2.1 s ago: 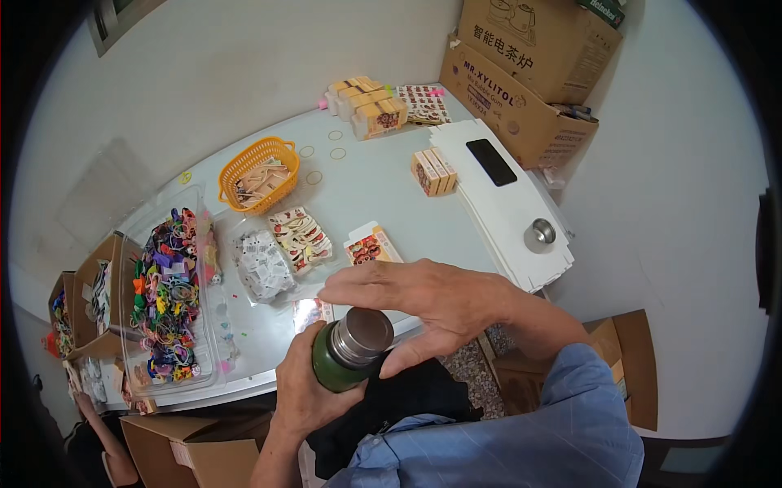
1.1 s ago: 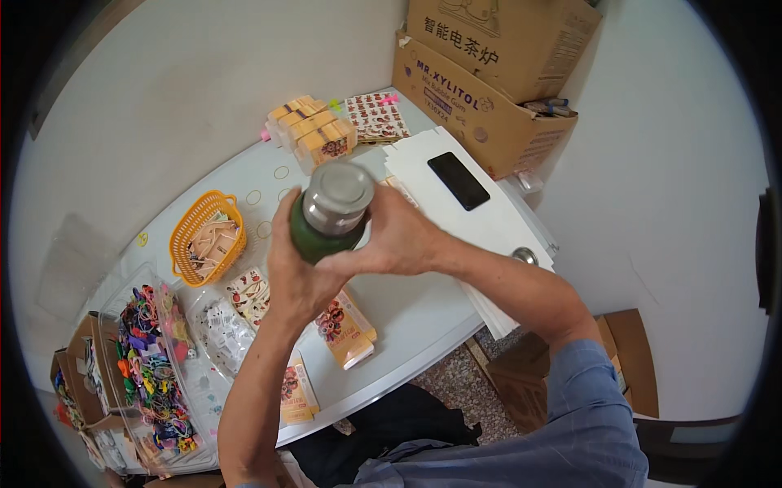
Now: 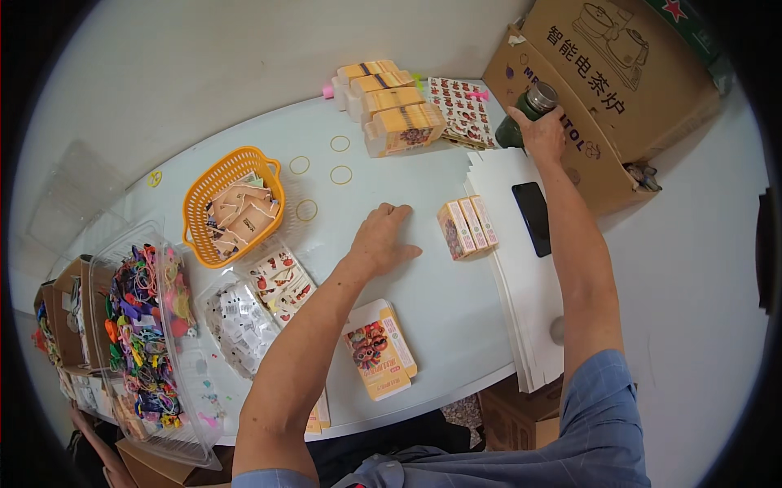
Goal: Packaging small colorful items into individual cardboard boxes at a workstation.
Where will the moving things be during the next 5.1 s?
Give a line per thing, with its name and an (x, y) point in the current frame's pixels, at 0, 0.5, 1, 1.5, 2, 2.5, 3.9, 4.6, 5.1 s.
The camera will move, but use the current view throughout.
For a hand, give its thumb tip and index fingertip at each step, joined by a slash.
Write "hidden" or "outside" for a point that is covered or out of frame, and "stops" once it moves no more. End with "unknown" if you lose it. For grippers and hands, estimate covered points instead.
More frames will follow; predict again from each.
small yellow printed carton: (319, 415) (319, 415) (319, 415) (319, 415) (314, 407) (308, 460) (316, 463) (331, 466) (323, 467)
left hand: (414, 252)/(406, 211) (399, 227)/(392, 219) (304, 449)/(298, 446) (304, 433)/(270, 422) (321, 406)/(310, 392) (316, 475)/(323, 420) (316, 458)/(298, 440) (333, 467)/(317, 446) (320, 462)/(312, 452)
right hand: (510, 110)/(551, 111) (524, 302)/(533, 269) (398, 388)/(404, 382) (371, 443)/(369, 427) (367, 425)/(363, 411) (341, 442)/(336, 440) (333, 453)/(321, 436) (339, 453)/(340, 450) (332, 455)/(329, 450)

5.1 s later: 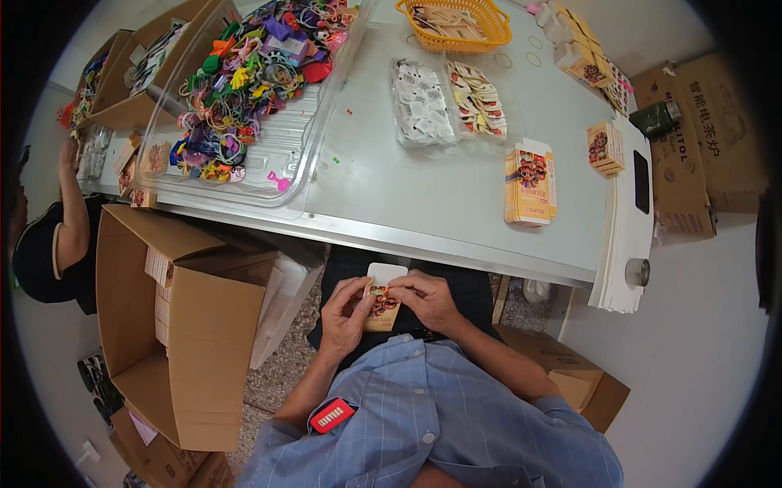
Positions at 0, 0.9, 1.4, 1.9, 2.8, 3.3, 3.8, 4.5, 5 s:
small yellow printed carton: (382, 301) (381, 320) (382, 320) (377, 315) (396, 251) (418, 198) (421, 196) (424, 199) (425, 192)
flat brown paper packet: hidden hidden hidden hidden hidden hidden hidden (446, 22) (489, 11)
left hand: (371, 299)/(369, 282) (370, 312)/(370, 298) (368, 309)/(373, 301) (367, 320)/(369, 301) (372, 255)/(377, 229) (396, 217)/(396, 184) (401, 218)/(387, 176) (407, 228)/(393, 181) (409, 220)/(394, 169)
right hand: (393, 294)/(391, 287) (394, 306)/(389, 297) (390, 302)/(382, 295) (392, 315)/(383, 295) (424, 258)/(418, 236) (440, 204)/(432, 192) (463, 170)/(457, 159) (462, 32)/(461, 22) (512, 8)/outside

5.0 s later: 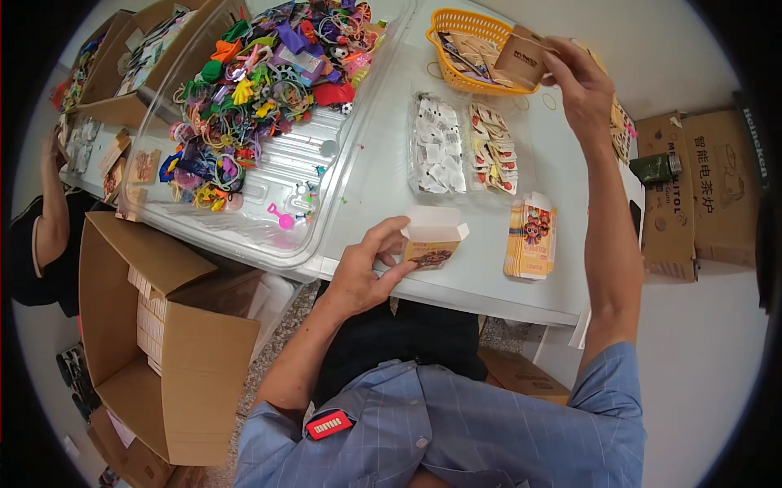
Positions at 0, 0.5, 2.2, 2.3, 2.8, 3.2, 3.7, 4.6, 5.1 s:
flat brown paper packet: (523, 56) (447, 207) hidden hidden hidden hidden hidden hidden hidden
right hand: (548, 59)/(549, 36) (482, 202)/(479, 193) (504, 124)/(502, 122) (510, 122)/(508, 122) (482, 196)/(477, 191) (469, 211)/(464, 201) (451, 174)/(469, 168) (472, 171)/(477, 162) (484, 166)/(491, 169)

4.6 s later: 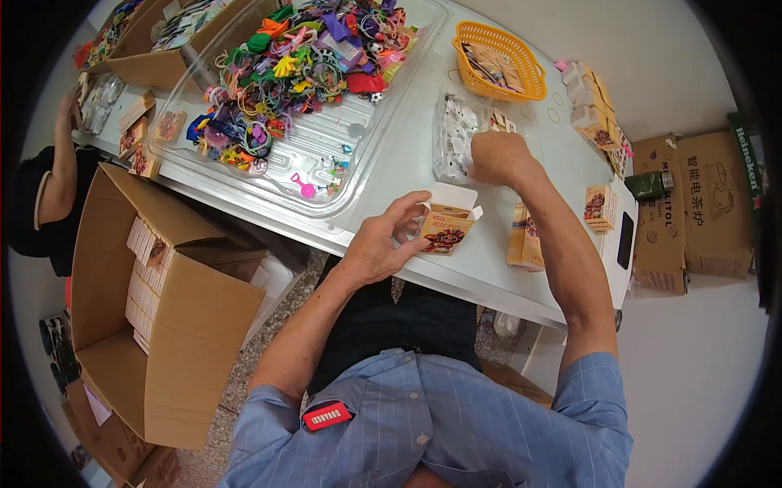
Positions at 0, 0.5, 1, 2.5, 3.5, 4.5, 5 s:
small white sachet: hidden (485, 163) (460, 204) hidden hidden hidden hidden
small trinket in clear wrapper: hidden hidden hidden (376, 27) (403, 46) (468, 189) (448, 204)
right hand: (482, 168)/(487, 161) (495, 162)/(501, 166) (479, 202)/(476, 200) (387, 11)/(383, 12) (414, 39)/(422, 47) (479, 190)/(471, 177) (466, 208)/(453, 207)

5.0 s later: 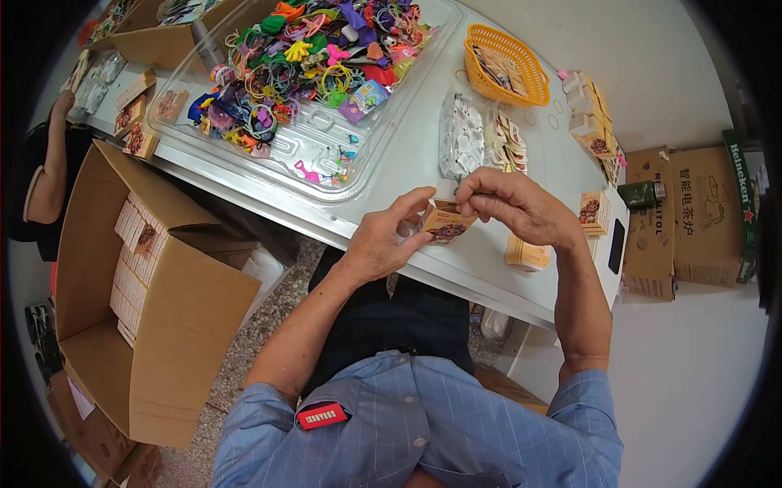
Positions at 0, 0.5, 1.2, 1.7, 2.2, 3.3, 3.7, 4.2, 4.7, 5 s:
small yellow printed carton: (447, 221) (449, 220) (453, 224) (439, 237) (441, 241) (436, 243) (432, 241) (429, 233) (573, 269) (591, 256)
left hand: (428, 238)/(429, 187) (429, 238)/(429, 188) (432, 235)/(452, 214) (429, 221)/(439, 203) (436, 229)/(442, 215) (429, 237)/(439, 228) (425, 235)/(434, 223) (417, 237)/(422, 223) (435, 233)/(432, 201) (427, 222)/(424, 207)
right hand: (475, 204)/(462, 203) (482, 195)/(476, 181) (469, 219)/(459, 205) (461, 235)/(456, 218) (457, 242)/(456, 226) (448, 250)/(451, 232) (443, 247)/(445, 227) (434, 250)/(459, 208) (573, 278)/(583, 282) (593, 254)/(599, 262)

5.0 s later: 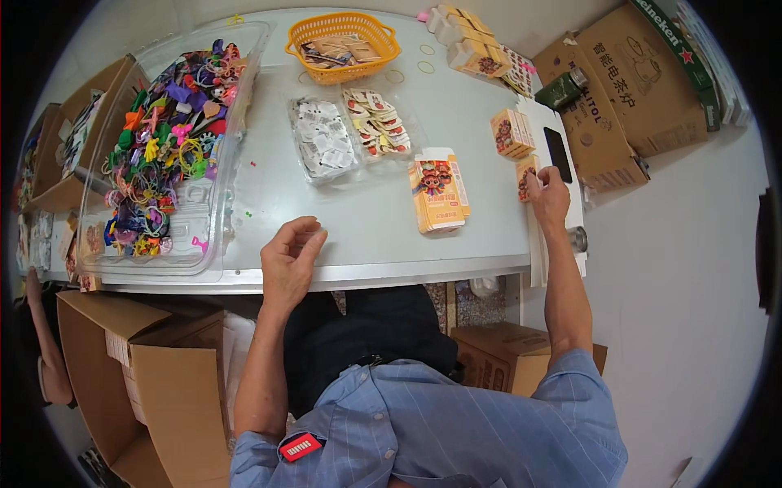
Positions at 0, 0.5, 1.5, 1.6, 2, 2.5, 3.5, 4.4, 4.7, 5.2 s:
small yellow printed carton: (527, 178) (501, 138) stops
small yellow printed carton: (439, 188) (439, 188) (451, 203) (409, 240) (343, 282) (315, 328) (330, 348) (329, 349) (324, 347) (296, 293)
left hand: (320, 235)/(314, 221) (323, 237)/(318, 225) (346, 260)/(321, 209) (374, 290)/(350, 199) (355, 292)/(326, 240) (302, 335)/(277, 316) (312, 346)/(312, 336) (313, 358)/(312, 350) (299, 355)/(289, 325) (288, 307)/(260, 279)
right hand: (528, 175)/(540, 180) (504, 127)/(513, 125) (468, 197)/(461, 195) (429, 229)/(421, 224) (353, 296)/(342, 286) (329, 325)/(320, 300) (339, 338)/(329, 330) (337, 353)/(325, 341) (339, 352)/(318, 355) (375, 262)/(354, 258)

